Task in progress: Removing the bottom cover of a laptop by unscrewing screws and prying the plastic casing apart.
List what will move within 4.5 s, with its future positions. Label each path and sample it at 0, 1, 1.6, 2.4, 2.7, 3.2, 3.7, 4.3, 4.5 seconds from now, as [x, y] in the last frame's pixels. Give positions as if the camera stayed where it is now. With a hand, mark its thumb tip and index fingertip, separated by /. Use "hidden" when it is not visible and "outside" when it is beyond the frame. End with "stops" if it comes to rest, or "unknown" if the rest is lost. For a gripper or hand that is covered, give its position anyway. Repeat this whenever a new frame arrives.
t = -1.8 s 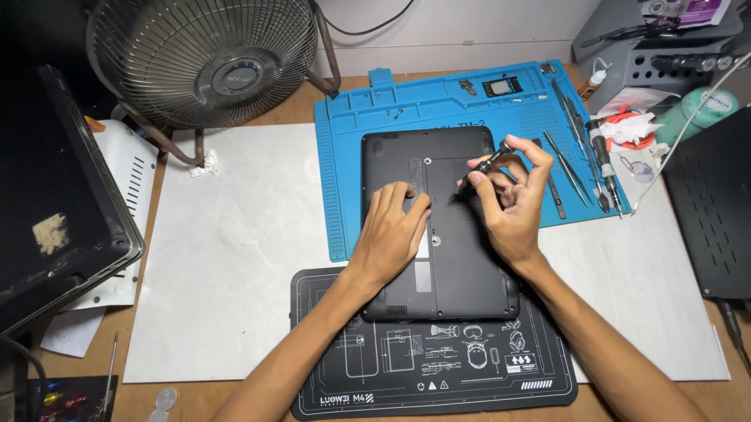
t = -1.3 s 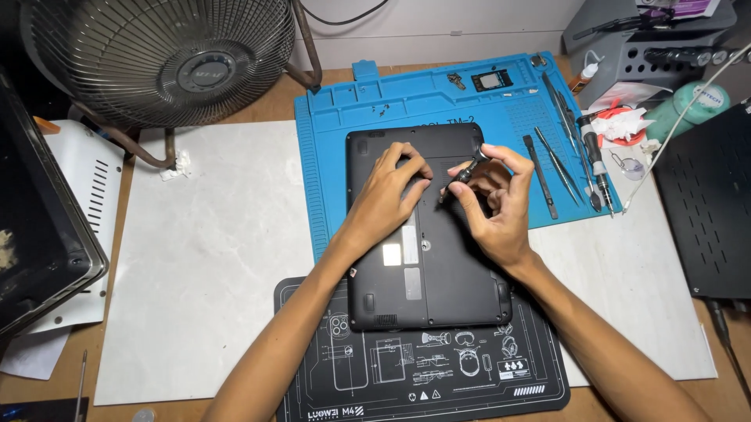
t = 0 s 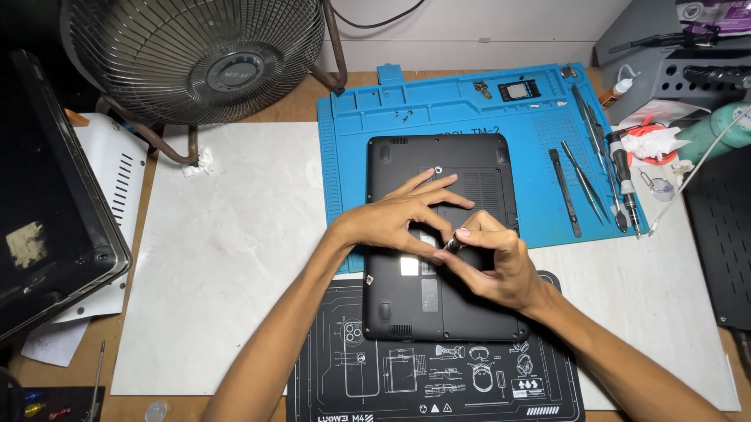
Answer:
right hand: [444, 253]/[463, 234] [444, 252]/[454, 232] [446, 247]/[454, 227] [439, 261]/[447, 241] [437, 261]/[446, 240] [443, 255]/[444, 235] [442, 257]/[441, 239] [439, 261]/[443, 243] [440, 256]/[444, 235]

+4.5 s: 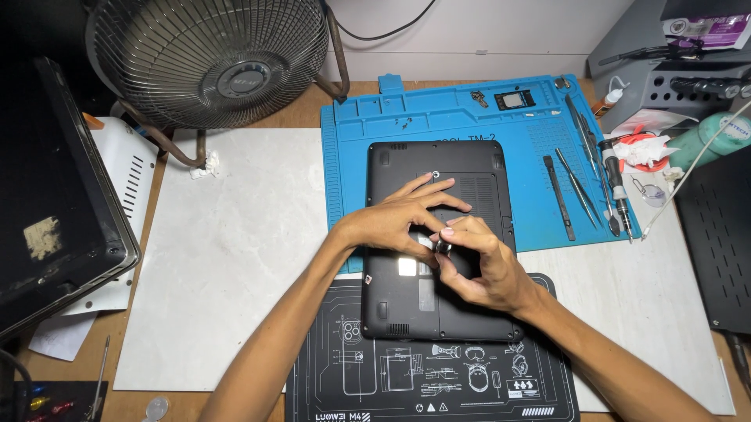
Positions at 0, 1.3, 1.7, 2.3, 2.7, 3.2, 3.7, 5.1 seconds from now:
black precision screwdriver: [442, 246] [453, 238] [481, 211] [479, 202] [484, 200] [550, 174] [519, 182] [547, 205]
left hand: [438, 272]/[455, 250] [441, 268]/[451, 251] [452, 221]/[447, 219] [405, 127]/[400, 134] [405, 121]/[401, 128] [417, 142]/[414, 135] [409, 138]/[404, 141] [375, 92]/[375, 100]
right hand: [437, 256]/[440, 234] [445, 250]/[460, 228] [471, 224]/[506, 190] [469, 213]/[502, 172] [478, 206]/[505, 163] [546, 183]/[557, 151] [516, 184]/[503, 184] [529, 222]/[525, 208]

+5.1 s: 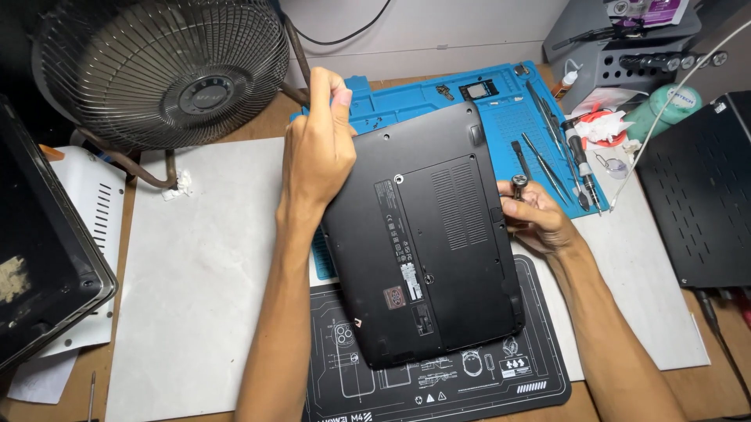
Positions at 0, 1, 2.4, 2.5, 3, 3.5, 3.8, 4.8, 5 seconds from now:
black laptop: [418, 234] [437, 246] [404, 234] [402, 234] [421, 256] [425, 267] [425, 267] [418, 270] [418, 272]
black precision screwdriver: [519, 188] [541, 211] [485, 212] [481, 212] [501, 193] [500, 195] [498, 196] [473, 179] [452, 150]
left hand: [338, 95]/[340, 103] [354, 101]/[358, 108] [313, 108]/[314, 118] [314, 111]/[314, 120] [324, 175]/[324, 188] [334, 187]/[341, 198] [356, 142]/[360, 157] [360, 164]/[350, 172] [356, 167]/[347, 175]
right hand: [503, 206]/[498, 193] [515, 225]/[497, 205] [463, 227]/[495, 234] [457, 225]/[492, 240] [470, 208]/[472, 208] [477, 208]/[472, 215] [473, 209]/[467, 216] [466, 179]/[463, 195] [454, 162]/[437, 159]

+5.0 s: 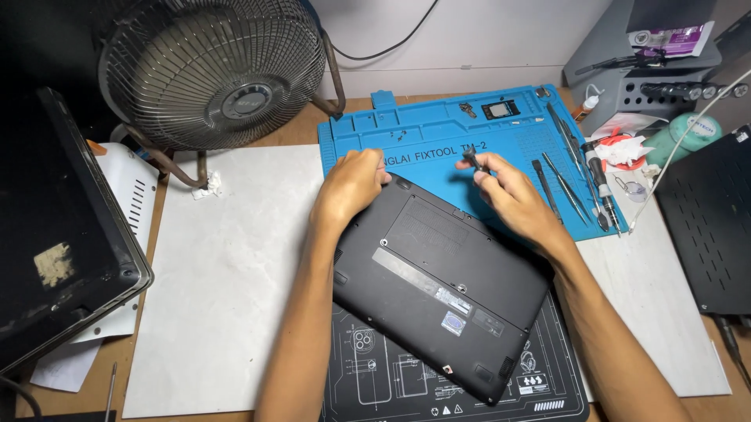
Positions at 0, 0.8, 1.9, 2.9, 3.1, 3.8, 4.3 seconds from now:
black precision screwdriver: [478, 165] [454, 136] [425, 165] [417, 174] stops
left hand: [381, 177]/[372, 185] [418, 162]/[419, 161] [407, 196]/[414, 192] [413, 202]/[415, 187] stops
right hand: [479, 178]/[461, 174] [455, 133]/[459, 121] [423, 167]/[439, 135] [420, 168]/[421, 159] [421, 170]/[430, 160] [422, 167]/[428, 158] [417, 171]/[432, 162]

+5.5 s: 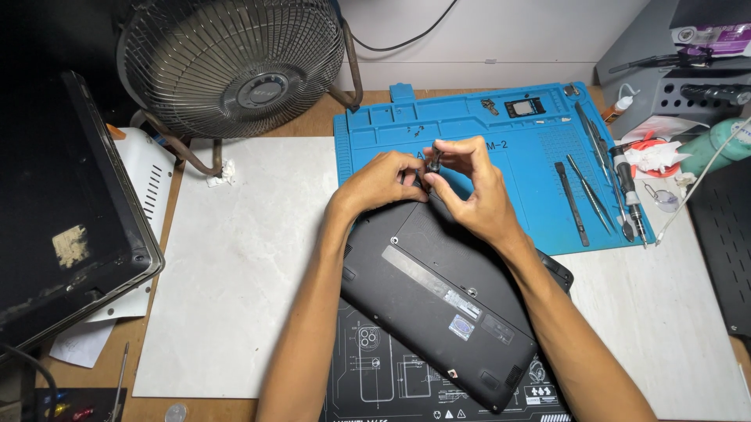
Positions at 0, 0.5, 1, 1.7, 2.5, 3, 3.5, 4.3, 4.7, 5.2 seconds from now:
black precision screwdriver: [431, 165] [433, 170] [432, 167] [444, 161] [464, 150] [469, 145] [463, 150] [466, 147] [465, 149] [479, 181]
left hand: [427, 203]/[428, 186] [426, 204]/[428, 184] [427, 204]/[430, 180] [429, 198]/[430, 192] [431, 186]/[429, 183] [407, 134]/[405, 137] [414, 131]/[401, 143] [408, 149]/[409, 149] [427, 166]/[410, 186] [433, 163]/[407, 186]
right hand: [426, 178]/[438, 147] [429, 179]/[441, 151] [426, 181]/[439, 150] [434, 167]/[460, 132] [454, 153]/[491, 124] [456, 150]/[493, 122] [450, 153]/[483, 125] [460, 150]/[483, 119] [461, 153]/[459, 131] [463, 191]/[462, 194]

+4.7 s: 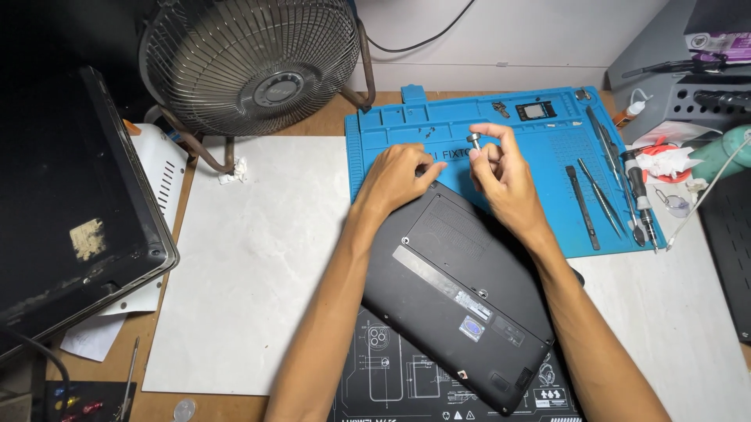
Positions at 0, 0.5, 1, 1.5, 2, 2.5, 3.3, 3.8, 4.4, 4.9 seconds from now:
black laptop: [458, 287] [459, 286] [458, 283] [450, 285] [448, 286] [426, 279] [401, 266] stops
black precision screwdriver: [478, 149] [491, 181] [517, 207] [530, 211] [533, 212] [523, 207] [485, 184] [481, 182] [494, 166] [498, 168]
left hand: [439, 166]/[421, 185] [446, 162]/[418, 185] [411, 117]/[406, 188] [419, 148]/[373, 173] [413, 155]/[384, 190] [382, 162]/[352, 192] [364, 189]/[338, 205] [448, 210]/[423, 195] [441, 213]/[424, 184] [444, 219]/[422, 187]
right hand: [474, 153]/[472, 131] [475, 191]/[474, 194] [496, 222]/[519, 242] [512, 231]/[508, 240] [510, 245]/[509, 240] [502, 230]/[513, 234] [456, 193]/[470, 206] [456, 192]/[459, 197] [487, 179]/[473, 174] [492, 175]/[486, 161]

